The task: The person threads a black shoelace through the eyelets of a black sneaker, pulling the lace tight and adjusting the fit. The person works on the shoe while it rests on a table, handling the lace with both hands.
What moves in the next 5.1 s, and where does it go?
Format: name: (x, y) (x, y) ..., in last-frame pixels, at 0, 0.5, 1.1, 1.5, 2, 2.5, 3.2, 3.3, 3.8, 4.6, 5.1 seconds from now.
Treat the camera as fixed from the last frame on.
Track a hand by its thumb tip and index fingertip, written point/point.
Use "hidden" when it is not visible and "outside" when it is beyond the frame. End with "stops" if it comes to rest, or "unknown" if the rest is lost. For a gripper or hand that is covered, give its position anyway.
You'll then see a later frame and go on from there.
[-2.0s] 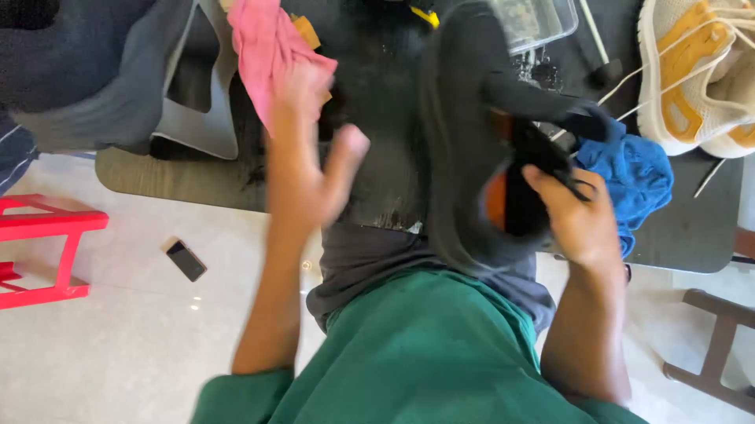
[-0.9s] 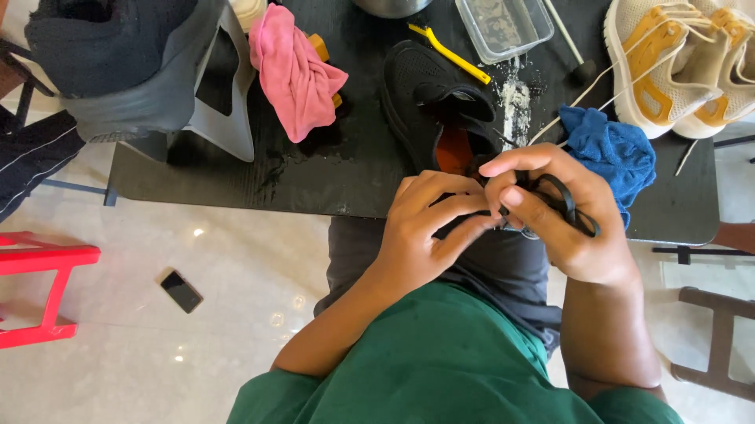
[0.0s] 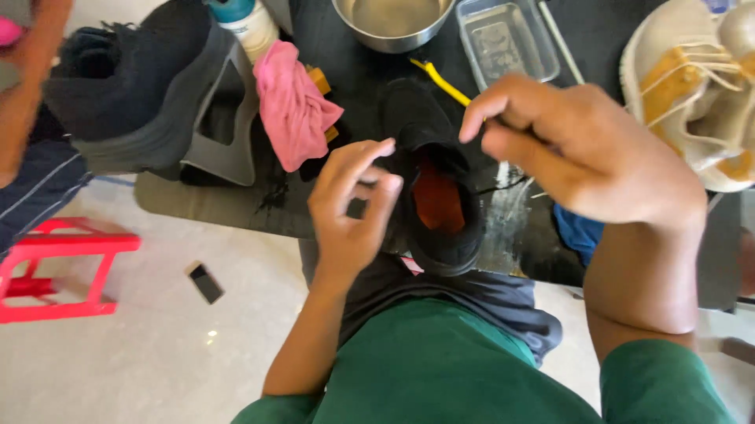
black shoelace: (505, 183) (493, 186) (505, 169) (513, 152) (489, 153) (478, 167) (468, 181) (471, 183) (477, 185) (468, 190) (466, 194)
left hand: (389, 175)/(390, 148) (468, 187)/(470, 190) (408, 184)/(382, 199) (447, 170)/(441, 169) (459, 181)/(425, 161) (382, 178)/(373, 173) (422, 189)/(430, 143) (411, 173)/(426, 158) (400, 178)/(420, 161) (366, 186)/(389, 161) (373, 182)/(397, 135)
right hand: (487, 137)/(469, 134) (501, 167)/(480, 165) (553, 170)/(555, 165) (538, 174)/(545, 179) (511, 118)/(487, 122) (452, 169)/(423, 140) (452, 168)/(447, 157) (457, 165)/(459, 148) (460, 155)/(444, 155) (454, 174)/(434, 181) (444, 176)/(427, 179)

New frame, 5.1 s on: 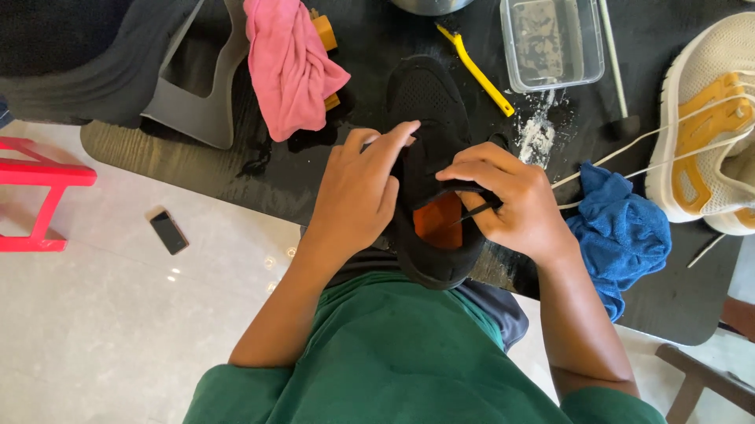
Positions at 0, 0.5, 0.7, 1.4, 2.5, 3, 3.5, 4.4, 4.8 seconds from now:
black sneaker with orange insole: (427, 171) (445, 188) (457, 189) (443, 169) (430, 159) (470, 130) (456, 159) (458, 161) (465, 155)
black shoelace: (484, 206) (490, 207) (495, 202) (506, 193) (517, 150) (518, 190) (519, 165) (510, 168) (511, 168)
left hand: (378, 173)/(417, 124) (422, 172)/(445, 140) (440, 211)/(461, 141) (417, 186)/(427, 192) (417, 253)/(397, 212) (479, 196)/(439, 172) (473, 169)/(449, 145) (462, 165)/(462, 149) (462, 166)/(466, 151)
right hand: (461, 181)/(442, 182) (478, 182)/(447, 177) (474, 182)/(456, 171) (492, 157)/(486, 160) (493, 150)/(491, 128) (547, 116)/(540, 143) (497, 147)/(493, 146) stops

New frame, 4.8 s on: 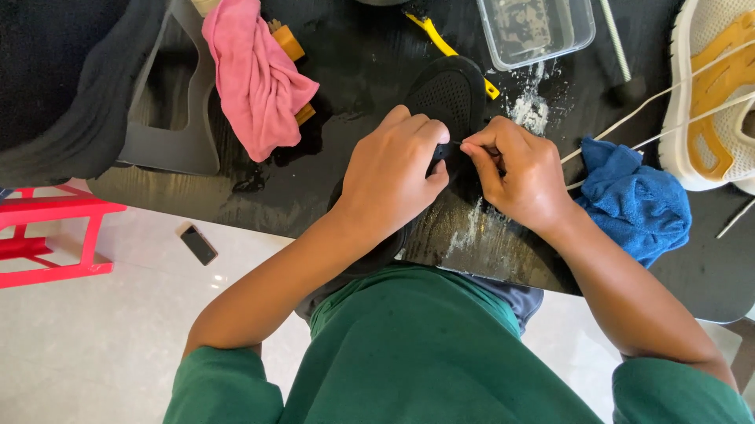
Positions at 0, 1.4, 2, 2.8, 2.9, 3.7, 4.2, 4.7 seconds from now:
black sneaker with orange insole: (439, 151) (419, 192) (403, 165) (384, 162) (382, 161) (390, 158) (380, 157) (379, 154)
black shoelace: (490, 159) (499, 143) (495, 135) stops
left hand: (436, 164)/(437, 147) (409, 197)/(407, 182) (420, 192)/(416, 179) (421, 191)/(421, 187) (421, 191)/(423, 186) (422, 189)/(417, 187) (421, 188)/(417, 188) (420, 190)/(415, 197)
right hand: (469, 140)/(470, 143) (449, 172)/(440, 169) (452, 171)/(441, 169) (440, 177)/(441, 177) (444, 178)/(444, 176) (437, 175)/(435, 168) (444, 172)/(438, 179) (440, 173)/(434, 174)

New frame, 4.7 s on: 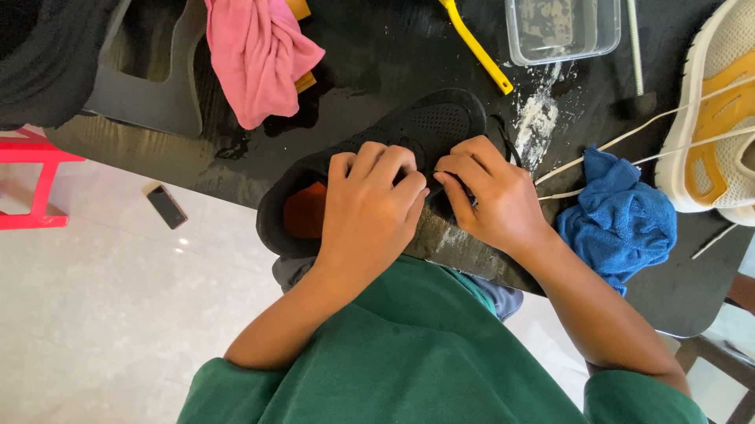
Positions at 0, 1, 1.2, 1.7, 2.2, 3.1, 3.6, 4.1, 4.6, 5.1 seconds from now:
black sneaker with orange insole: (383, 139) (376, 163) (376, 167) (374, 157) (372, 160) (375, 156) (380, 154) (394, 158) (400, 180) (409, 176)
black shoelace: (504, 135) (479, 199) (473, 199) (502, 127) (504, 138) (496, 127) (496, 126) (500, 126) (496, 134) (496, 132)
left hand: (422, 183)/(417, 189) (406, 202)/(428, 188) (416, 202)/(428, 192) (412, 184)/(422, 185) (412, 187)/(418, 187) (405, 192)/(405, 193) (407, 195)/(401, 203) (398, 199)/(390, 198) (397, 163)/(393, 139) (398, 166)/(385, 160)
right hand: (444, 167)/(437, 166) (445, 179)/(446, 183) (445, 173)/(446, 177) (443, 172)/(443, 172) (429, 169)/(432, 166) (438, 168)/(432, 170) (435, 164)/(426, 169) (469, 168)/(425, 175) (446, 163)/(423, 175) (432, 170)/(433, 174)

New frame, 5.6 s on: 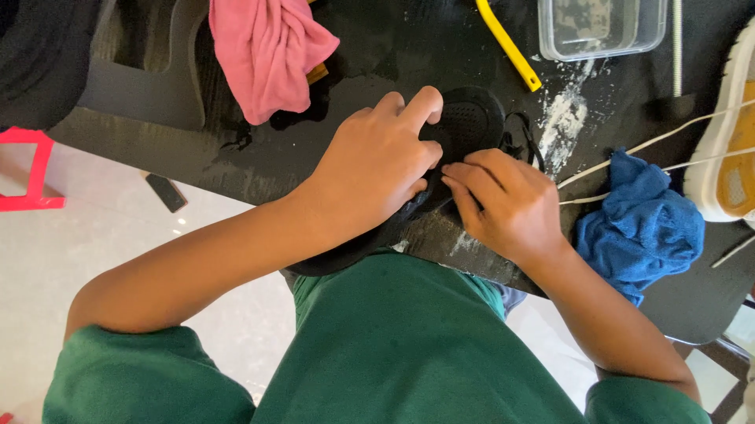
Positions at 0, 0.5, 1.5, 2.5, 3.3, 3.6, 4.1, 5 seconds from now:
left hand: (416, 177)/(405, 167) (411, 172)/(405, 165) (426, 151)/(414, 170) (438, 133)/(414, 174) (440, 166)/(425, 168) (435, 167)/(427, 167) (440, 160)/(415, 168) (439, 153)/(430, 162)
right hand: (450, 171)/(450, 170) (456, 183)/(445, 194) (451, 170)/(451, 170) (452, 171)/(451, 177) (467, 174)/(464, 182) (467, 168)/(455, 176) (460, 164)/(452, 172) (461, 164)/(452, 168)

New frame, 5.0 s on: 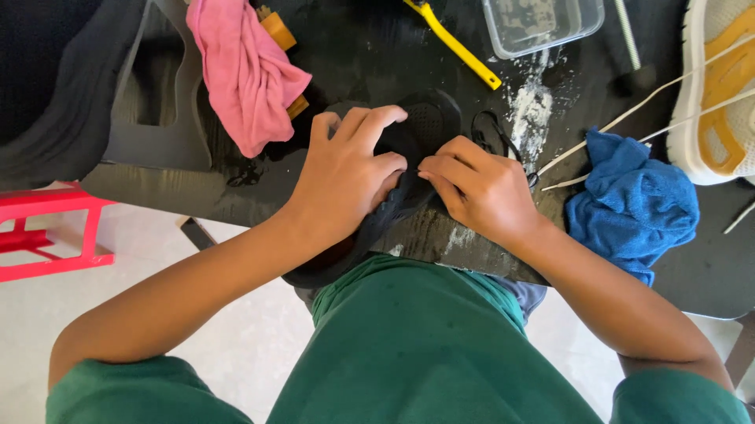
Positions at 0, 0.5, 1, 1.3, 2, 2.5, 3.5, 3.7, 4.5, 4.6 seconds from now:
black sneaker with orange insole: (405, 183) (406, 188) (405, 189) (397, 190) (395, 191) (401, 188) (400, 187) (399, 186) (382, 184) (370, 186)
left hand: (402, 156)/(397, 165) (401, 167)/(393, 172) (393, 136)/(395, 147) (399, 142)/(394, 157) (385, 137)/(378, 144) (384, 151)/(379, 159) (381, 142)/(377, 168) (373, 135)/(371, 159) (362, 166)/(348, 176) (326, 159)/(322, 164)
right hand: (430, 165)/(424, 170) (428, 174)/(425, 184) (428, 175)/(415, 184) (398, 209)/(397, 190) (402, 204)/(410, 180) (419, 168)/(418, 164) (419, 165)/(418, 163) (417, 167)/(409, 162) (402, 201)/(414, 198) (400, 202)/(410, 194)

